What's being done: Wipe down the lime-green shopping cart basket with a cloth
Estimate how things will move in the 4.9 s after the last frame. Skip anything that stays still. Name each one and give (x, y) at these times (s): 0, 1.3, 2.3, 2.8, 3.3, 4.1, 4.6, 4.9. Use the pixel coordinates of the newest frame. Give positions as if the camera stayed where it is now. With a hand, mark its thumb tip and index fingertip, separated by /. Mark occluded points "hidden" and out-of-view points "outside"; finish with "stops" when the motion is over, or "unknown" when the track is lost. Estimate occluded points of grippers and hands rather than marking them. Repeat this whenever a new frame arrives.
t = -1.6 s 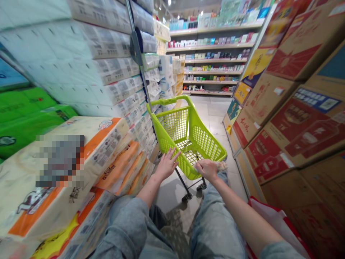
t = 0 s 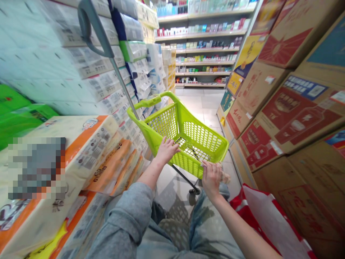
lime-green shopping cart: (181, 138) (173, 137) stops
grayish cleaning cloth: (224, 177) (221, 162) (209, 165) (210, 164) (208, 159) (204, 149) (199, 150) (206, 151)
left hand: (180, 150)/(177, 148) (185, 151)/(181, 150) (186, 150)/(181, 149) (186, 149)/(181, 149) (186, 149)/(182, 148) (185, 150)/(181, 149) (183, 151)/(182, 146) (168, 145)/(166, 142)
right hand: (206, 167)/(203, 162) (217, 163)/(223, 160) (211, 165)/(213, 162) (211, 164)/(213, 161) unknown

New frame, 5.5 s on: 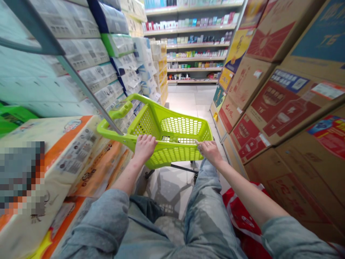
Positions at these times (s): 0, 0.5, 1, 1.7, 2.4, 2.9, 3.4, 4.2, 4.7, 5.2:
grayish cleaning cloth: (199, 145) (190, 145) (202, 146) (199, 146) (201, 144) (191, 143) (199, 141) (197, 142) (182, 149) (164, 151)
left hand: (157, 141)/(155, 143) (157, 142)/(155, 143) (158, 141)/(155, 143) (157, 142)/(155, 143) (161, 142)/(159, 143) (166, 146)/(168, 142) (153, 147)/(157, 141) (154, 147)/(158, 142) stops
right hand: (200, 147)/(199, 145) (173, 144)/(174, 144) (188, 144)/(191, 144) (184, 146)/(187, 145) (190, 143)/(193, 143) (176, 144)/(177, 143) (187, 144)/(187, 142) (188, 144)/(186, 141) (185, 151)/(183, 147) (169, 153)/(164, 149)

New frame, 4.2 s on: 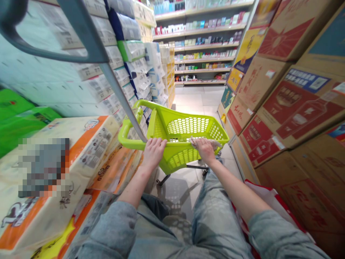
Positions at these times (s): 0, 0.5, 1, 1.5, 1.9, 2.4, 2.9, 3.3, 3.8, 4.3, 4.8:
grayish cleaning cloth: (205, 142) (191, 149) (173, 150) (178, 150) (215, 145) (208, 151) (203, 156) (201, 153) (200, 157) (198, 158) (201, 168)
right hand: (196, 144)/(194, 142) (193, 151)/(191, 147) (177, 153)/(173, 148) (184, 154)/(178, 148) (218, 147)/(214, 143) (211, 147)/(211, 144) (208, 148)/(208, 149) (202, 151)/(200, 151) (202, 153)/(200, 153) (200, 153)/(197, 153) (203, 159)/(203, 160)

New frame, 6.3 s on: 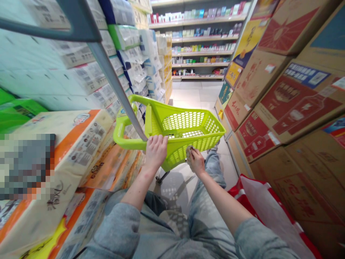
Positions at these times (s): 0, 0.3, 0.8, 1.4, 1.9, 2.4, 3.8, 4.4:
grayish cleaning cloth: (189, 153) (190, 154) (193, 162) (191, 162) (190, 161) (185, 159) (186, 160) (188, 160)

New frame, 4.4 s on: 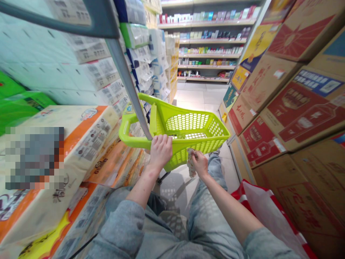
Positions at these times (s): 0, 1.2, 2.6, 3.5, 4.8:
grayish cleaning cloth: (191, 161) (184, 157) (190, 160) (188, 139) (198, 146)
left hand: (170, 143)/(172, 140) (170, 143)/(172, 140) (170, 143)/(172, 140) (139, 130)/(142, 138) (144, 135)/(144, 140)
right hand: (193, 154)/(190, 154) (185, 155)/(182, 153) (194, 154)/(191, 154) (187, 137)/(184, 138) (197, 141)/(196, 140)

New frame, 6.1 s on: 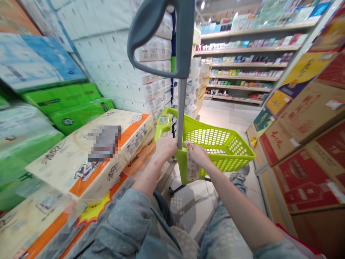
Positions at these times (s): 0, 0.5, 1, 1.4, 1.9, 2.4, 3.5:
lime-green shopping cart: (202, 147) (203, 145) (202, 144) (202, 145) (202, 145) (203, 141) (205, 139)
grayish cleaning cloth: (192, 163) (185, 155) (188, 156) (190, 158) (193, 155) (203, 155) hidden
left hand: (176, 144)/(174, 146) (177, 145)/(176, 147) (179, 146)/(178, 148) (180, 147)/(179, 149) (183, 149)/(180, 152) (192, 153)/(187, 156) (197, 151)/(192, 155)
right hand: (188, 144)/(187, 151) (187, 147)/(185, 148) (191, 149)/(188, 149) (190, 144)/(188, 149) (196, 145)/(192, 151) (205, 152)/(201, 145) unknown

